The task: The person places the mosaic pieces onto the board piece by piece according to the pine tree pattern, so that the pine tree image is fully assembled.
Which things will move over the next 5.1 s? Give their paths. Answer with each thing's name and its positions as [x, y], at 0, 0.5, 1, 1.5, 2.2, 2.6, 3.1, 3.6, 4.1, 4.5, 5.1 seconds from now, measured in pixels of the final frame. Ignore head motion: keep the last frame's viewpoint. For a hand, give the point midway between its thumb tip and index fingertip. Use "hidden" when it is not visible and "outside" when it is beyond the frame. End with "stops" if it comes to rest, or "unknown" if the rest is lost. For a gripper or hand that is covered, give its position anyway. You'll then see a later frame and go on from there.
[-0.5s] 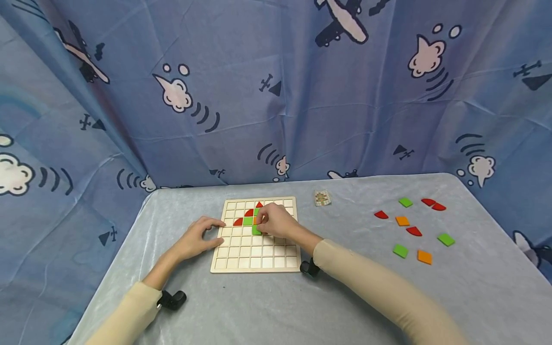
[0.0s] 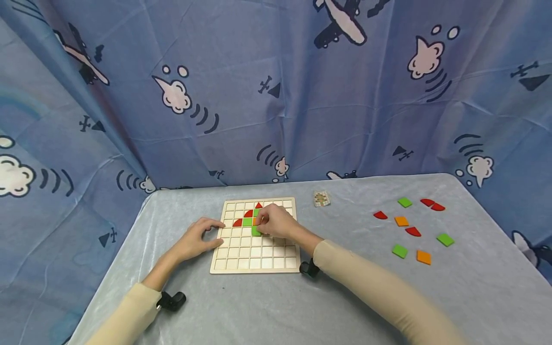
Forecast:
right hand: [267, 228] [267, 228] [266, 229] [267, 228] [267, 225] [281, 218] [311, 221] [352, 219] [389, 209] [392, 214] [386, 218]

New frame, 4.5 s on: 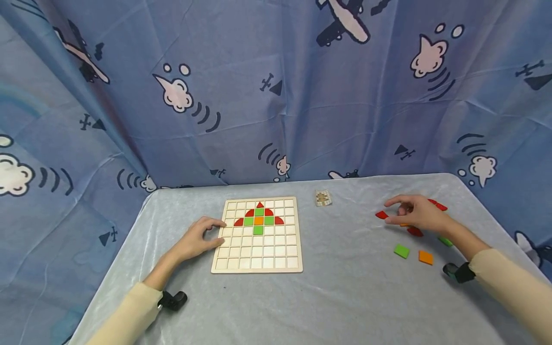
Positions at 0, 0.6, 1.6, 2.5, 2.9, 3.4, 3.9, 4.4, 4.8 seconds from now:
red quarter-circle mosaic tile: [381, 215] [381, 215] [379, 210] [361, 202] [348, 206] [341, 208] [319, 214] [280, 218] [261, 220]
right hand: [394, 214] [388, 218] [386, 213] [368, 206] [354, 208] [345, 208] [326, 210] [292, 214] [272, 217]

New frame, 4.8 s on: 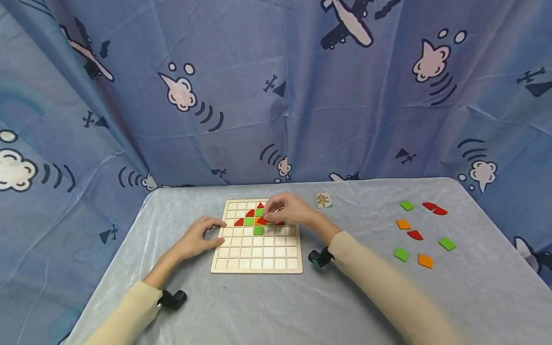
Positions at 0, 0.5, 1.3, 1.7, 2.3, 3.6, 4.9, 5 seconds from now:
red quarter-circle mosaic tile: [262, 220] [250, 226] [247, 231] stops
right hand: [274, 218] [261, 223] [257, 227] [258, 228] [258, 229] [256, 232] [313, 216] [324, 218]

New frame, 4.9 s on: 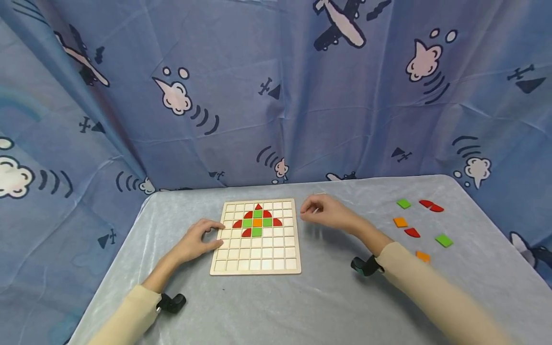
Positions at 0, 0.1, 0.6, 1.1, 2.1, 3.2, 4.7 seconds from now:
red quarter-circle mosaic tile: [412, 233] [412, 233] [412, 233] [412, 233] [411, 230] [407, 220] [326, 222]
right hand: [310, 216] [321, 217] [377, 226] [421, 220] [419, 232] [414, 223] [333, 222]

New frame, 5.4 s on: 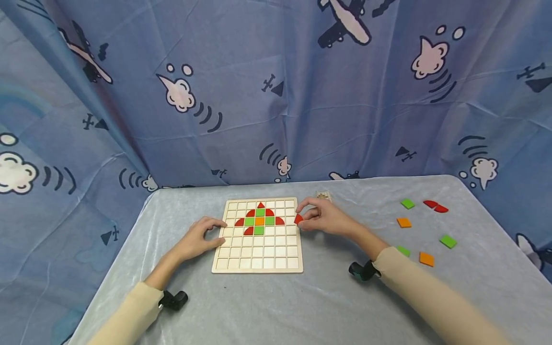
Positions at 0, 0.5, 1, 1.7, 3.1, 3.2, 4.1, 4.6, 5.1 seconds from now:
red quarter-circle mosaic tile: [298, 219] [280, 225] [273, 225] [269, 230] stops
right hand: [307, 220] [291, 223] [284, 222] [281, 227] [282, 231] [282, 231] [312, 225] [350, 221] [379, 219]

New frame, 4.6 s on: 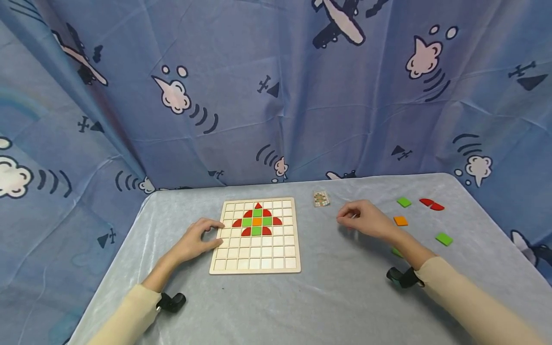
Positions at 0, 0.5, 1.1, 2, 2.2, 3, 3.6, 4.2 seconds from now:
orange square mosaic tile: [400, 220] [400, 220] [400, 220] [400, 220] [400, 220] [391, 216] [359, 221] [330, 224]
right hand: [347, 220] [375, 218] [398, 216] [410, 221] [408, 222] [401, 218] [369, 221] [340, 223]

